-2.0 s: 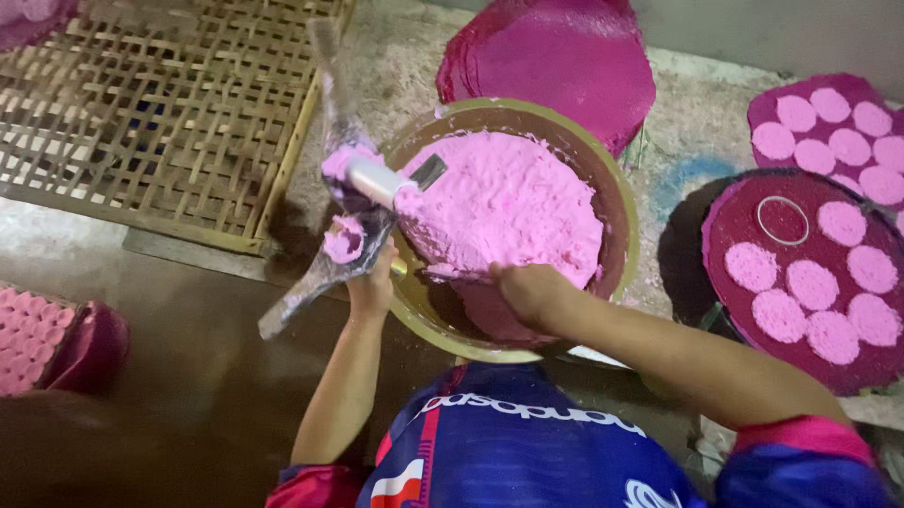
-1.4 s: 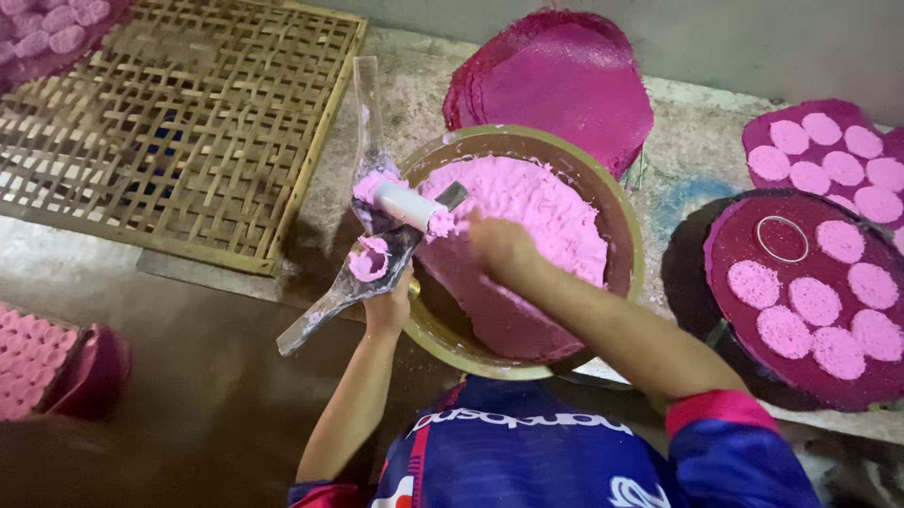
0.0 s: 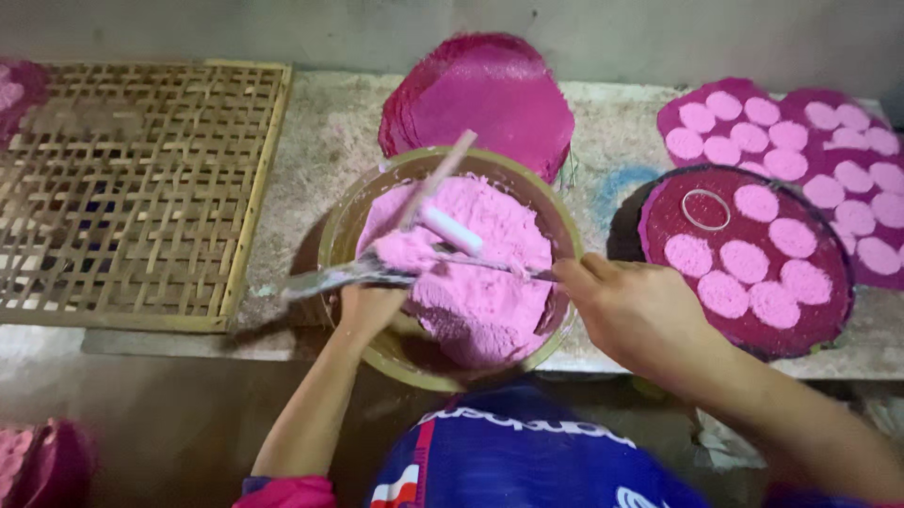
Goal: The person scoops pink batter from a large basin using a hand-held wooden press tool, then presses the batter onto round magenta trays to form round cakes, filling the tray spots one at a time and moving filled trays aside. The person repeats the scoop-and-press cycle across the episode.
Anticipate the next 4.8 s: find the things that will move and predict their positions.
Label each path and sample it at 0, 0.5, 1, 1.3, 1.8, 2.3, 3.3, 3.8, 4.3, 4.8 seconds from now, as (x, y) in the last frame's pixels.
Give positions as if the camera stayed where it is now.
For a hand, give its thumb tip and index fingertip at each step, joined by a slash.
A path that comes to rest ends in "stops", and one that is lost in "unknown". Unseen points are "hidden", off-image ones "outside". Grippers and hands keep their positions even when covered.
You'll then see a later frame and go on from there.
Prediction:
wooden batter press with brass nozzle: (400, 251) (393, 216) (434, 244) (444, 278) (434, 268) (421, 265) (390, 221) (377, 210) (604, 324) (758, 304)
flat metal spatula: (494, 265) (494, 260) (506, 261) (492, 280) hidden hidden (466, 243) (481, 276) (495, 308) (509, 339)
left hand: (423, 268)/(423, 256) (420, 232)/(401, 194) (409, 241)/(410, 209) (461, 308)/(462, 272) (444, 306)/(450, 270) (446, 275)/(436, 228) (424, 242)/(359, 191) (400, 256)/(399, 247) (604, 345)/(594, 319) (726, 338)/(727, 300)
right hand: (566, 291)/(560, 274) (510, 280)/(499, 253) (537, 264)/(522, 257) (503, 306)/(498, 288) (526, 280)/(517, 270) (506, 283)/(505, 270) (481, 264)/(475, 233) (492, 292)/(480, 248) (717, 355)/(702, 340) (832, 347)/(879, 242)

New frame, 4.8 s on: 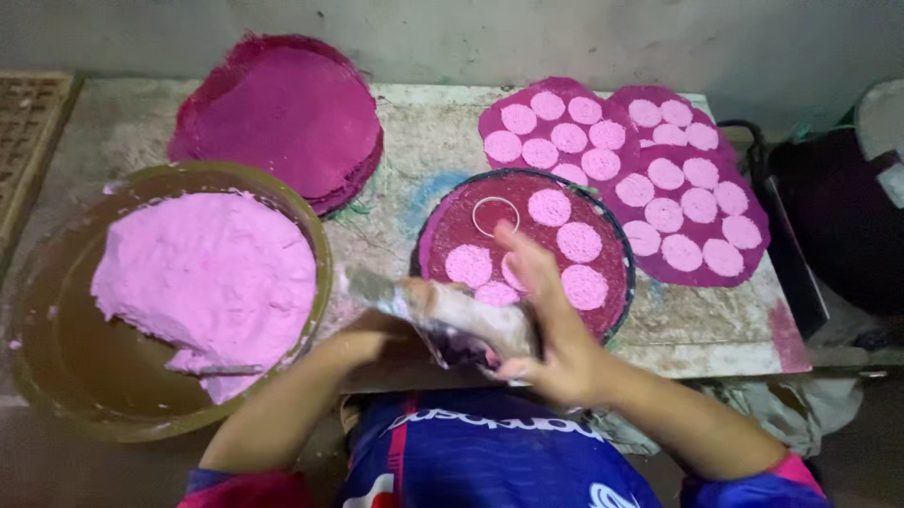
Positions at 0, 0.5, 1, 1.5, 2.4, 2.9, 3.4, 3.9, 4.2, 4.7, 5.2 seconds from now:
wooden batter press with brass nozzle: (463, 325) (639, 285) (657, 271) (633, 278) (600, 287) (587, 298) (607, 306) (534, 308) (525, 305) (505, 274) (514, 269)
thin white ring mold: (496, 216) (496, 216) (496, 216) (463, 280) (486, 299) (457, 314) (480, 301) (483, 290) stops
round black-rimmed tray with magenta mat: (525, 260) (517, 279) (507, 286) (506, 278) stops
left hand: (460, 357)/(472, 315) (445, 215)/(443, 214) (432, 312)/(416, 285) (465, 312)/(433, 245) (433, 319)/(413, 290) (439, 306)/(431, 305) (462, 296)/(451, 294) (443, 233)/(476, 230) (439, 241)/(468, 213) (410, 219)/(423, 219) (427, 218)/(441, 218)
right hand: (502, 370)/(515, 264) (607, 369)/(594, 316) (620, 348)/(607, 295) (604, 354)/(593, 304) (585, 360)/(575, 311) (572, 367)/(552, 328) (584, 377)/(567, 332) (576, 362)/(534, 346) (588, 326)/(558, 363) (539, 289)/(554, 339) (541, 285)/(571, 333)

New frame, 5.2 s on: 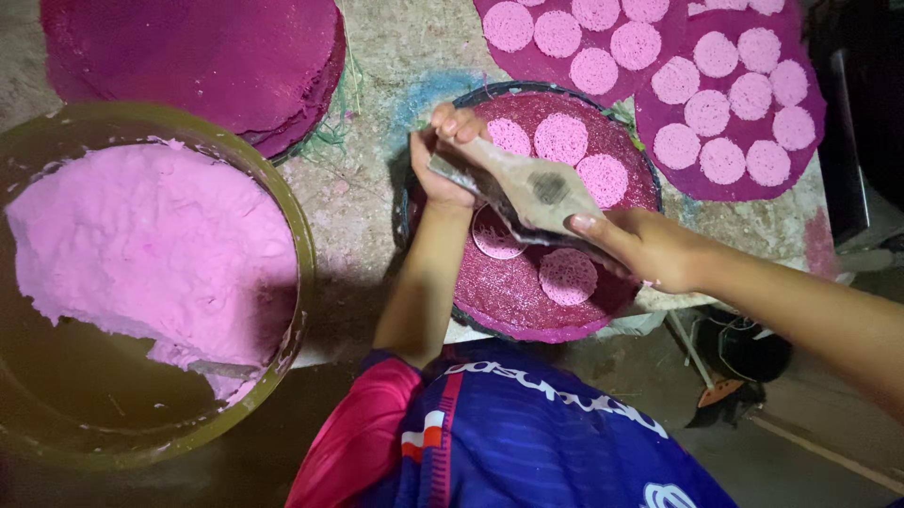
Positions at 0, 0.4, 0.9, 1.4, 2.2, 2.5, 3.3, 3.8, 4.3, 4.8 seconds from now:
wooden batter press with brass nozzle: (537, 195) (508, 194) (525, 184) (563, 195) (704, 264) (686, 260) (515, 225) (496, 223) (477, 208) (487, 198)
thin white ring mold: (499, 231) (499, 231) (499, 231) (478, 187) (514, 291) (479, 250) stops
left hand: (416, 130)/(435, 129) (390, 113)/(407, 118) (412, 105)/(427, 106) (480, 186)/(482, 138) (504, 326)/(511, 244) (447, 276)/(401, 232) (365, 147)/(412, 159) (372, 172)/(395, 183) (347, 151)/(372, 165) (372, 137)/(391, 154)
right hand: (575, 219)/(606, 269) (547, 219)/(560, 253) (565, 205)/(579, 250) (627, 262)/(584, 242) (731, 345)/(663, 292) (713, 341)/(647, 294) (571, 229)/(578, 285) (531, 238)/(562, 271) (509, 229)/(521, 233) (524, 215)/(537, 225)

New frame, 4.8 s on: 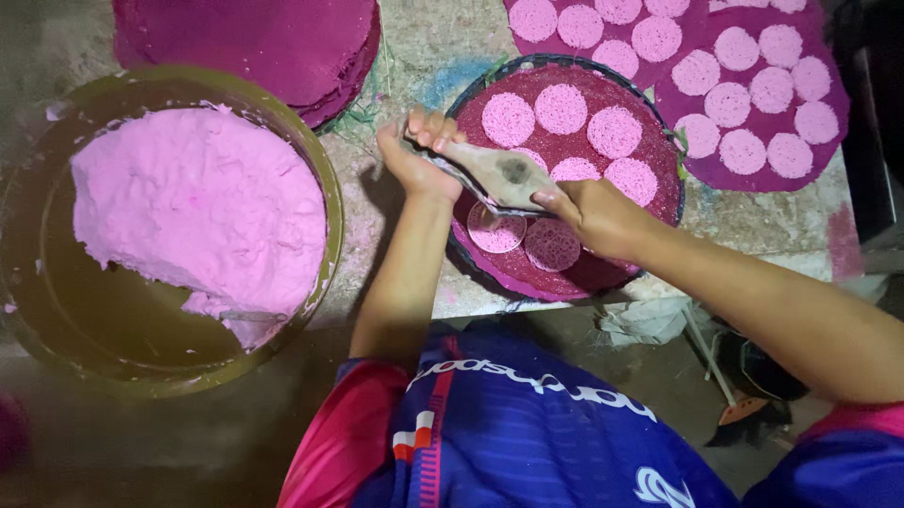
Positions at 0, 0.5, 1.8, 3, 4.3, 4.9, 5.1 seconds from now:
wooden batter press with brass nozzle: (506, 178) (507, 178) (692, 177) (42, 318) (36, 228) (165, 212) (195, 230)
flat metal spatula: (254, 315) (254, 315) (254, 315) hidden hidden (184, 240) (166, 234)
thin white ring mold: (496, 226) (496, 226) (460, 145) (406, 148) stops
round black-rimmed tray with magenta mat: (559, 176) (559, 176) (543, 178) (471, 192) stops
left hand: (400, 117)/(416, 134) (424, 155)/(429, 131) (427, 134)/(398, 95) (49, 357)/(120, 306) (89, 231)/(79, 227) (148, 218)/(119, 167) (213, 237)/(219, 218)
right hand: (541, 192)/(554, 207) (546, 206)/(550, 212) (702, 259)/(655, 250) (300, 242)/(265, 233) (243, 281)/(216, 239) (197, 247)/(192, 244) (224, 274)/(222, 251)

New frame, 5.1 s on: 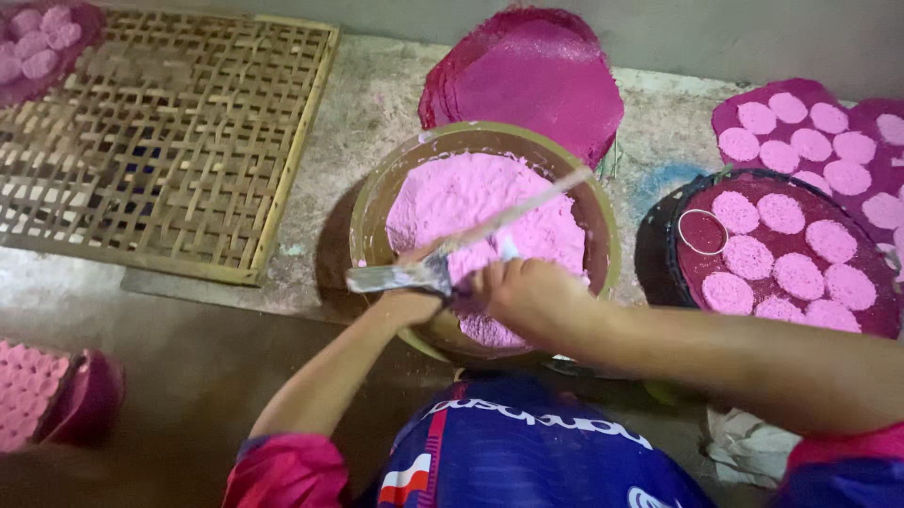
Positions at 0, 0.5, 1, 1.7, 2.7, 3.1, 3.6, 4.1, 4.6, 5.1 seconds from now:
wooden batter press with brass nozzle: (438, 261) (413, 204) (420, 186) (412, 231) (412, 203) (386, 194) (394, 182) (425, 223) (441, 224) (339, 209)
flat metal spatula: (484, 255) (460, 234) (469, 243) (502, 250) (473, 218) (530, 175) (493, 204) (557, 188) (513, 189) (509, 275)
left hand: (455, 269)/(455, 256) (428, 207)/(404, 183) (434, 209)/(403, 155) (437, 247)/(427, 195) (438, 210)/(419, 165) (403, 238)/(407, 217) (416, 237)/(419, 204) (399, 234)/(417, 224) (460, 260)/(444, 221) (378, 249)/(375, 213)
right hand: (504, 297)/(501, 279) (495, 272)/(477, 232) (507, 277)/(495, 248) (571, 279)/(560, 259) (505, 255)/(491, 222) (563, 210)/(550, 168) (512, 226)/(498, 188) (599, 226)/(575, 219) (539, 219)/(547, 211) (548, 275)/(543, 259)

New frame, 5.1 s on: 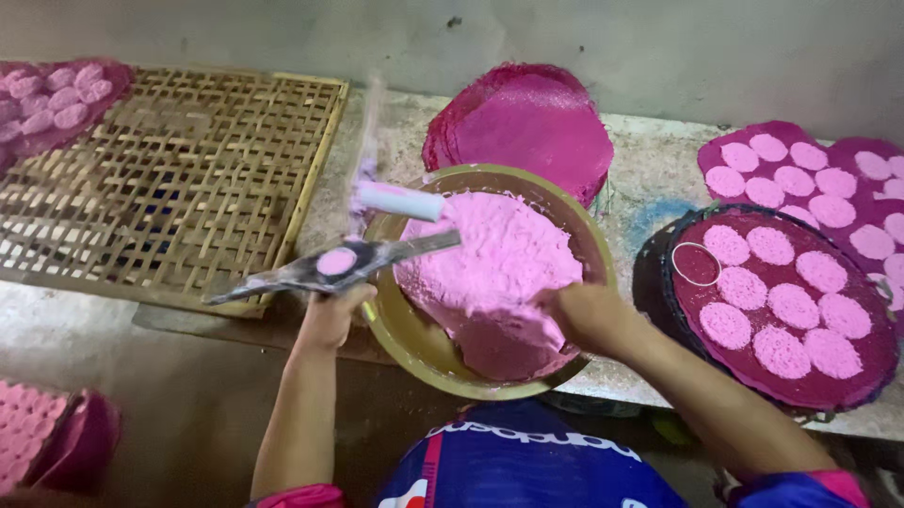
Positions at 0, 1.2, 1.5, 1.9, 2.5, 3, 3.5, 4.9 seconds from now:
wooden batter press with brass nozzle: (346, 247) (524, 369) (648, 337) outside (868, 339) (779, 345) (716, 321) (720, 309)
flat metal spatula: (508, 309) hidden hidden hidden (548, 349) stops
round black-rimmed tray with magenta mat: (781, 308) (781, 308) (781, 308) (723, 319) (773, 308) stops
left hand: (382, 285)/(380, 250) (489, 394)/(513, 354) (587, 334)/(588, 278) (598, 279)/(604, 275) (612, 349)/(581, 322) (692, 283)/(703, 249) (600, 262)/(615, 255) (621, 241)/(645, 238)
right hand: (546, 309)/(541, 294) (584, 443)/(560, 330) (685, 448)/(656, 389) (873, 451)/(886, 409) (889, 416)/(819, 374) (849, 369)/(797, 412) (769, 331)/(784, 396) (760, 329)/(754, 362)

